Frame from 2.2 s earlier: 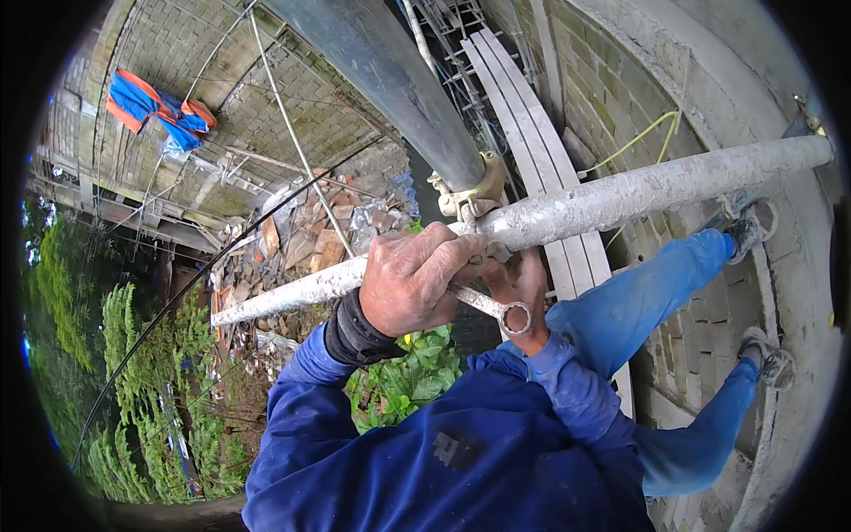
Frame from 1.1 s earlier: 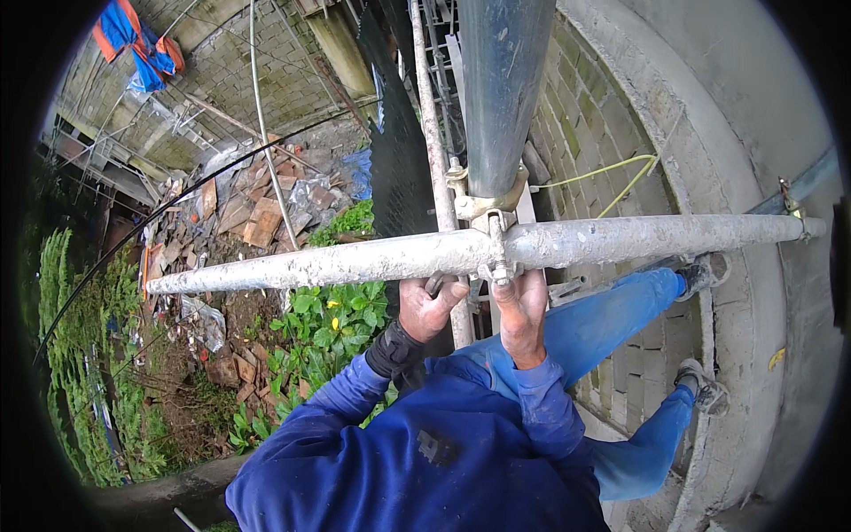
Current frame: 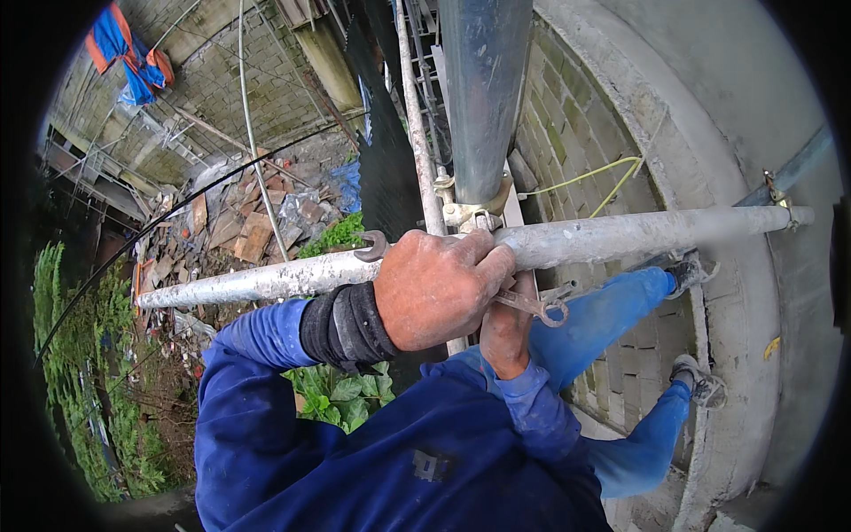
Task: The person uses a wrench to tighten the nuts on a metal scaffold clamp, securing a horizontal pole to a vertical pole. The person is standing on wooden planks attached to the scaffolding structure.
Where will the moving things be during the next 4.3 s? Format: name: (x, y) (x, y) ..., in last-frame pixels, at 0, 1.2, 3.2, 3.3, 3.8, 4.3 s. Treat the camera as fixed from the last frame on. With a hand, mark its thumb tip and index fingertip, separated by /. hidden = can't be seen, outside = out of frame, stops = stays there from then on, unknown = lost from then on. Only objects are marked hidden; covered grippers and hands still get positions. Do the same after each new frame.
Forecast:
metal combination wrench: (503, 295) (436, 334) (395, 174) (344, 153) (428, 243) (499, 353)
left hand: (486, 280)/(499, 258) (451, 351)/(476, 342) (386, 275)/(391, 260) (366, 262)/(367, 245) (403, 285)/(411, 267) (486, 359)/(495, 346)
right hand: (493, 274)/(494, 244) (493, 271)/(489, 247) (486, 269)/(489, 245) (485, 271)/(488, 247) (487, 272)/(488, 247) (507, 302)/(499, 275)

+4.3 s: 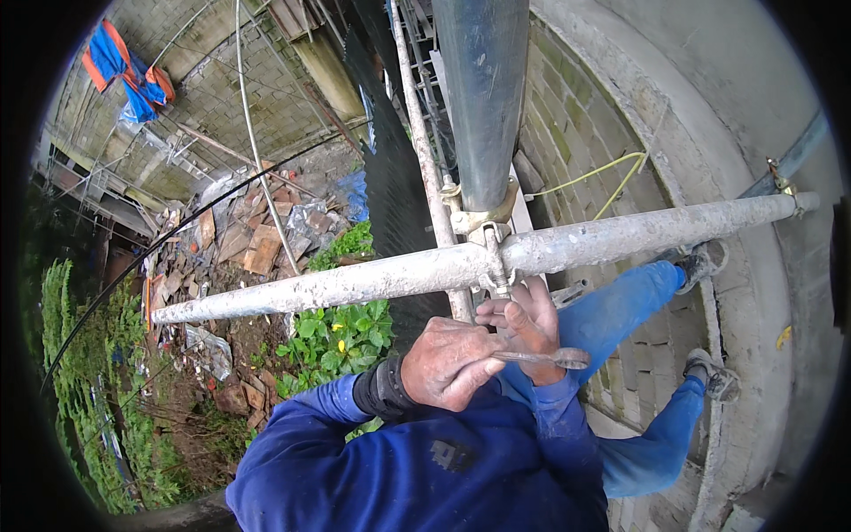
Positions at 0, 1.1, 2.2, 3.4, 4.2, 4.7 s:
metal combination wrench: (512, 356) (526, 315) hidden (757, 131) (758, 156) (744, 163)
left hand: (499, 363)/(508, 350) (423, 231)/(456, 240) (561, 279)/(576, 295) (751, 132)/(747, 129) (733, 144)/(729, 140) (735, 171)/(727, 166)
right hand: (519, 305)/(510, 278) (505, 293)/(485, 309) (568, 282)/(542, 279) (768, 272)/(761, 264) (768, 206)/(762, 205) (767, 208)/(764, 206)

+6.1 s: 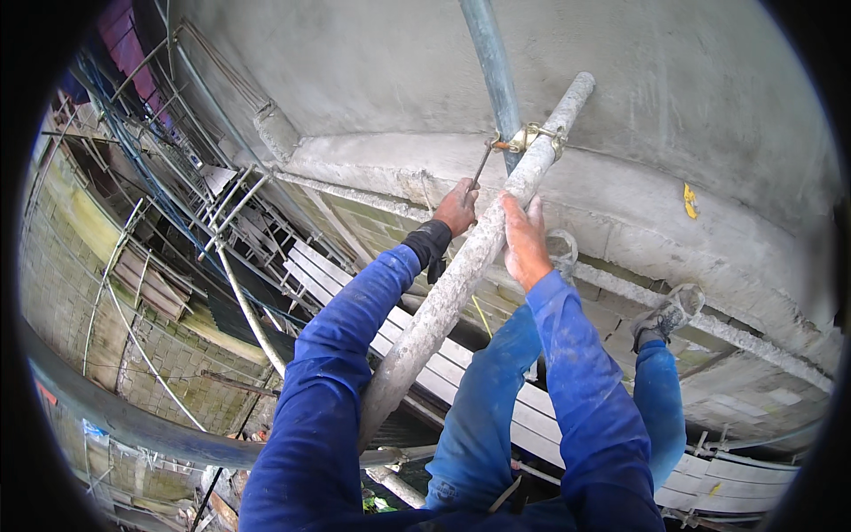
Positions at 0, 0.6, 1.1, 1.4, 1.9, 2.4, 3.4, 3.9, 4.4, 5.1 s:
metal combination wrench: (480, 169) (452, 153) (476, 168) (471, 169) (419, 154) (483, 171) (439, 148) (481, 172) (479, 172) (456, 150)
left hand: (474, 195)/(474, 190) (432, 153)/(432, 151) (465, 193)/(467, 192) (464, 196)/(462, 191) (416, 166)/(414, 169) (474, 198)/(473, 190) (432, 172)/(435, 166) (472, 191)/(479, 192) (486, 191)/(489, 189) (439, 155)/(433, 157)

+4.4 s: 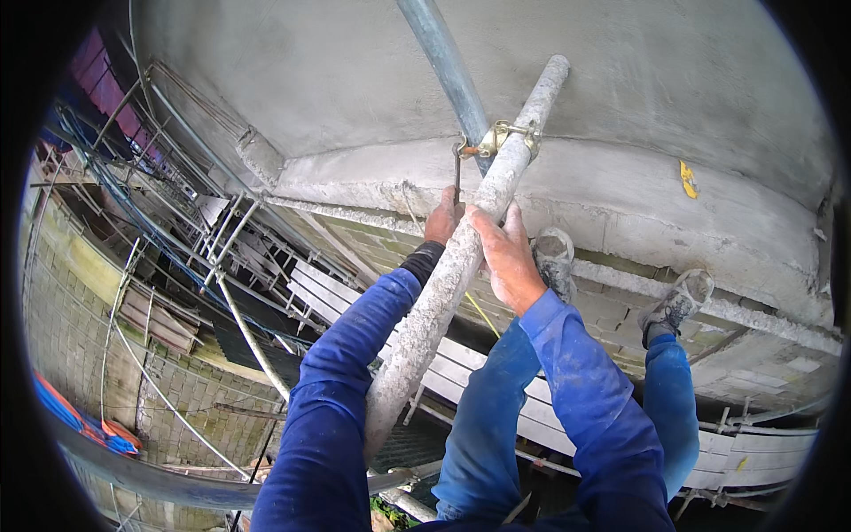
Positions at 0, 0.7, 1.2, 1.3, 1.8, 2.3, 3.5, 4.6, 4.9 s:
metal combination wrench: (456, 180) (425, 162) (441, 143) (441, 143) (438, 145) (441, 144) (417, 159) (362, 163) (344, 164)
left hand: (465, 199)/(470, 196) (408, 170)/(402, 172) (449, 148)/(458, 155) (452, 147)/(461, 151) (452, 146)/(453, 157) (450, 149)/(463, 160) (425, 176)/(427, 180) (340, 186)/(334, 198) (360, 182)/(368, 185)
right hand: (472, 211)/(486, 199) (469, 212)/(488, 195) (472, 213)/(487, 198) (472, 212)/(487, 198) (465, 213)/(485, 199) (469, 215)/(486, 199) (412, 293)/(429, 275) (417, 320)/(422, 298) (421, 320)/(431, 295)

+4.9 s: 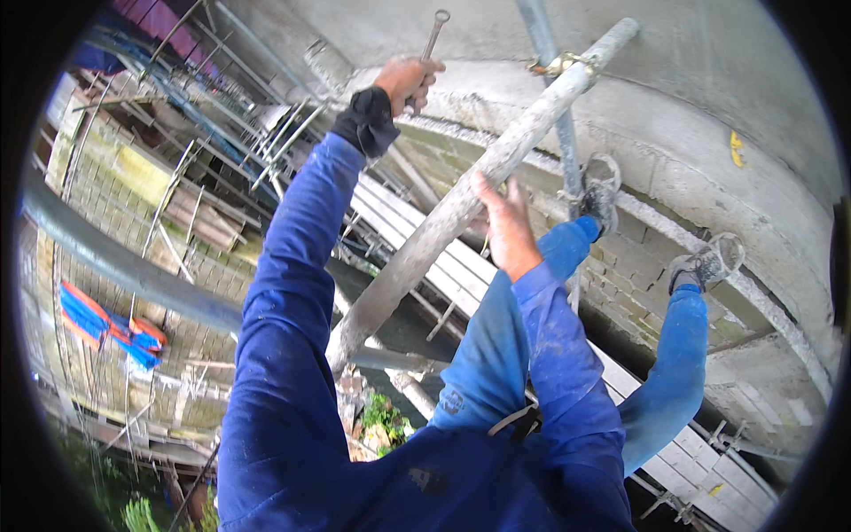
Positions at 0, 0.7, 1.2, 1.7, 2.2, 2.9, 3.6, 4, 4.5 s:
metal combination wrench: (429, 49) (524, 57) (521, 55) (511, 51) (514, 52) (495, 77) (517, 62) (526, 98) (516, 83)
left hand: (442, 64)/(448, 70) (535, 63)/(536, 76) (530, 63)/(528, 75) (521, 61)/(531, 74) (518, 59)/(527, 72) (484, 87)/(488, 91) (503, 57)/(493, 57) (531, 118)/(530, 118) (521, 98)/(518, 103)
right hand: (479, 176)/(490, 167) (483, 185)/(493, 180) (479, 189)/(490, 183) (474, 183)/(485, 173) (491, 151)/(508, 143) (502, 156)/(507, 156) stops

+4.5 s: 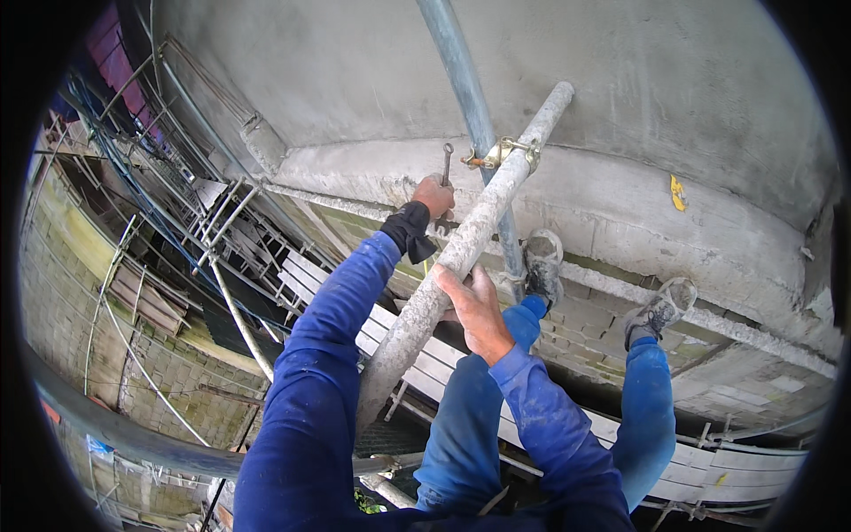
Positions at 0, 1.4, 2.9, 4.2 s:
left hand: (452, 188)/(448, 193) (466, 201)/(461, 199) (419, 171)/(416, 171) (427, 170)/(419, 177)
right hand: (440, 270)/(445, 266) (428, 268)/(440, 263) (418, 306)/(428, 286) (417, 295)/(435, 277)

